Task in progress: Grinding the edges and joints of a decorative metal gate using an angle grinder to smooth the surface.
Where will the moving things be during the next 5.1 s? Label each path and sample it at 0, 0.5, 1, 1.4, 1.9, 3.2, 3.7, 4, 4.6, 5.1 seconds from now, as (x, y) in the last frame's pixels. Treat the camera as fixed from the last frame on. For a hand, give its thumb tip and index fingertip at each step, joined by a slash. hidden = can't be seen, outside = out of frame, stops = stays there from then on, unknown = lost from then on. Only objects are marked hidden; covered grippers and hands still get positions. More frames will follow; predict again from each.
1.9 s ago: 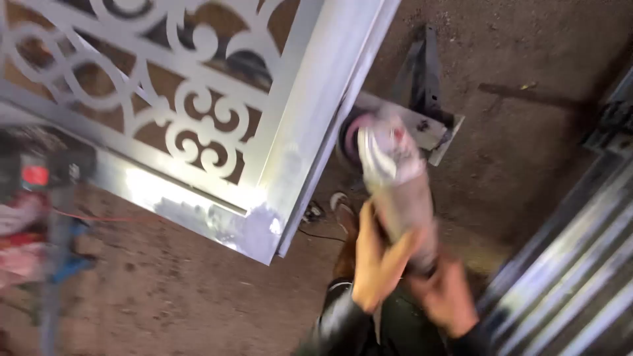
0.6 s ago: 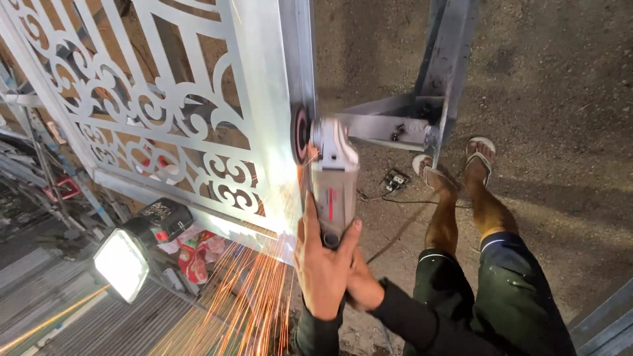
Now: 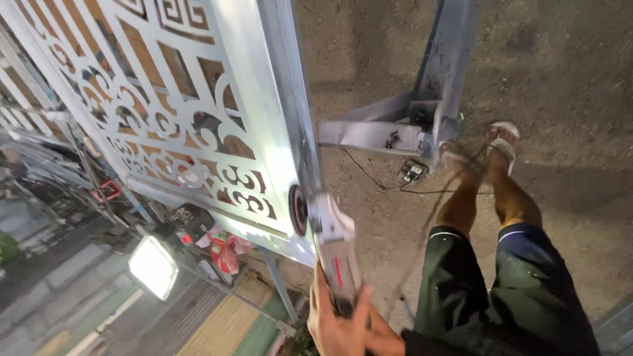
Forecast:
grey angle grinder: (336, 252) (340, 209) (343, 199) (340, 216) (344, 216) (353, 252) (351, 241) (372, 255) (358, 195) (347, 167)
left hand: (366, 285)/(316, 259) (367, 242)/(317, 220) (372, 232)/(317, 210) (371, 245)/(314, 225) (371, 243)/(320, 226) (379, 276)/(327, 256) (378, 275)/(329, 249) (392, 300)/(359, 270) (325, 261)/(352, 218) (317, 239)/(342, 201)
right hand: (339, 313)/(332, 278) (334, 279)/(328, 250) unknown

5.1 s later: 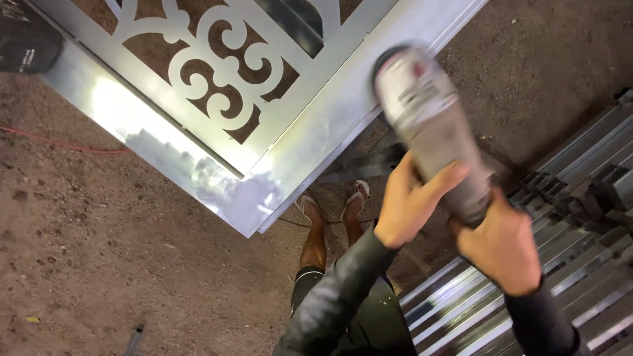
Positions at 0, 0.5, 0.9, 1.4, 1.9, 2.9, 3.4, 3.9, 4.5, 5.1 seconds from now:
grey angle grinder: (433, 133) (408, 164) (400, 175) (400, 174) (360, 209) (318, 213) (315, 222) (334, 239) (318, 227) (325, 236)
left hand: (460, 172)/(451, 156) (441, 189)/(426, 169) (428, 204)/(417, 183) (412, 214)/(408, 192) (370, 247)/(364, 223) (297, 268)/(311, 240) (299, 271)/(304, 253) (303, 286)/(313, 261) (301, 278)/(308, 253) (307, 283)/(311, 262)
right hand: (453, 228)/(476, 207) (451, 245)/(469, 221) (446, 254)/(470, 229) (435, 257)/(461, 234) (409, 285)/(432, 249) (356, 289)/(384, 264) (355, 295)/(376, 267) (376, 308)/(397, 274) (363, 302)/(383, 270) (372, 308)/(390, 278)

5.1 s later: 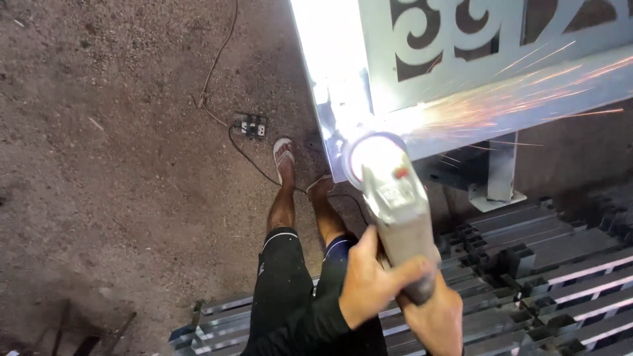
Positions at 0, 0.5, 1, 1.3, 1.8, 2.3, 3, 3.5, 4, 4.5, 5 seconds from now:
grey angle grinder: (400, 216) (404, 219) (402, 240) (407, 239) (405, 232) (405, 231) (403, 233) (380, 258) (372, 267) (362, 253) (376, 242)
left hand: (427, 263)/(401, 238) (423, 267)/(400, 239) (424, 284)/(405, 250) (424, 288)/(411, 250) (419, 286)/(406, 248) (418, 286)/(405, 248) (419, 285)/(402, 252) (393, 309)/(396, 270) (370, 320)/(383, 280) (354, 306)/(370, 273) (377, 293)/(365, 264)
right hand: (397, 295)/(421, 275) (401, 298)/(427, 277) (411, 314)/(436, 289) (424, 317)/(450, 283) (430, 316)/(454, 285) (427, 313)/(452, 282) (424, 312)/(449, 284) (404, 324)/(433, 299) (392, 339)/(414, 320) (378, 330)/(409, 305) (380, 321)/(404, 296)

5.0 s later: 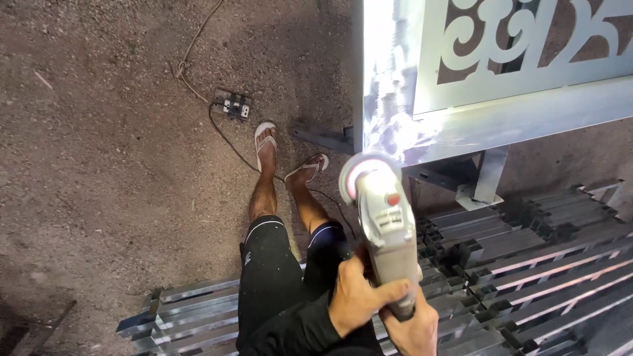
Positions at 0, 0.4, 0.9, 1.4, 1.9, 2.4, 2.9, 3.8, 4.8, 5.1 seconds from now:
grey angle grinder: (389, 235) (388, 236) (355, 238) (372, 278) (433, 307) (414, 294) (369, 246) (381, 203) (408, 207) (390, 193)
left hand: (407, 283)/(384, 256) (411, 286)/(380, 262) (353, 279)/(364, 238) (389, 335)/(385, 302) outside/(449, 333) outside/(428, 335) (381, 328)/(353, 265) (420, 283)/(371, 230) (446, 283)/(394, 232) (436, 274)/(382, 227)
right hand: (382, 308)/(404, 286) (381, 309)/(398, 292) (365, 320)/(401, 289) outside/(402, 327) outside/(397, 329) (359, 338)/(371, 317) (278, 282)/(297, 286) (303, 249)/(324, 251) (330, 252)/(349, 252) (312, 248)/(332, 246)

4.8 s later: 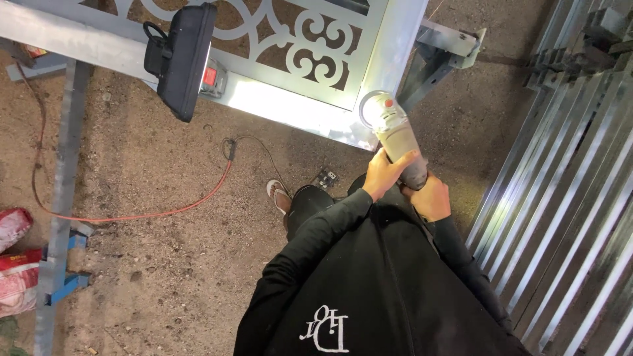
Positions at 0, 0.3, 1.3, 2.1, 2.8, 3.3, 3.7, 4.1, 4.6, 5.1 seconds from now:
grey angle grinder: (396, 138) (381, 145) (389, 146) (397, 148) (393, 152) (379, 164) (406, 155) (382, 163) (379, 162) (394, 158)
left hand: (421, 152)/(400, 155) (409, 157)/(389, 161) (417, 158)/(397, 159) (428, 161)/(404, 160) (424, 164)/(400, 162) (411, 173)/(389, 171) (437, 169)/(411, 167) (415, 172)/(392, 170) (413, 171)/(391, 170) (422, 170)/(399, 168)
right hand: (398, 189)/(417, 177) (390, 196)/(406, 184) (396, 197)/(415, 184) (402, 200)/(419, 189) (401, 203)/(418, 189) (393, 214)/(408, 196) (411, 207)/(427, 192) (395, 212)/(411, 193) (392, 211)/(408, 194) (403, 208)/(419, 193)

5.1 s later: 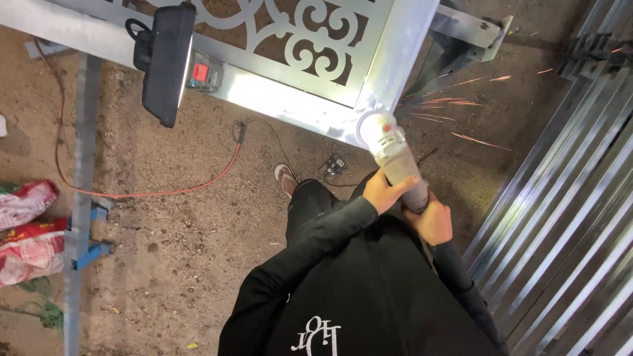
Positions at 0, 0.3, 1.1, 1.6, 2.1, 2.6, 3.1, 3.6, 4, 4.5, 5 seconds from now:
grey angle grinder: (396, 160) (374, 158) (387, 151) (382, 164) (385, 165) (402, 165) (409, 169) (396, 174) (385, 173) (398, 182) (393, 154)
left hand: (420, 179)/(399, 172) (402, 175)/(382, 170) (410, 172)/(391, 166) (407, 185)/(388, 179) (410, 184)/(389, 180) (420, 188)/(399, 182) (427, 192)/(405, 184) (419, 195)/(399, 188) (412, 192)/(393, 185) (424, 203)/(402, 197) (418, 168)/(398, 164)
right hand: (401, 212)/(420, 196) (385, 208)/(406, 187) (394, 203)/(413, 188) (395, 218)/(414, 203) (398, 218)/(416, 200) (407, 218)/(427, 202) (411, 222)/(431, 209) (404, 226)/(425, 210) (396, 225)/(416, 208) (403, 236)/(423, 222) (398, 216)/(421, 199)

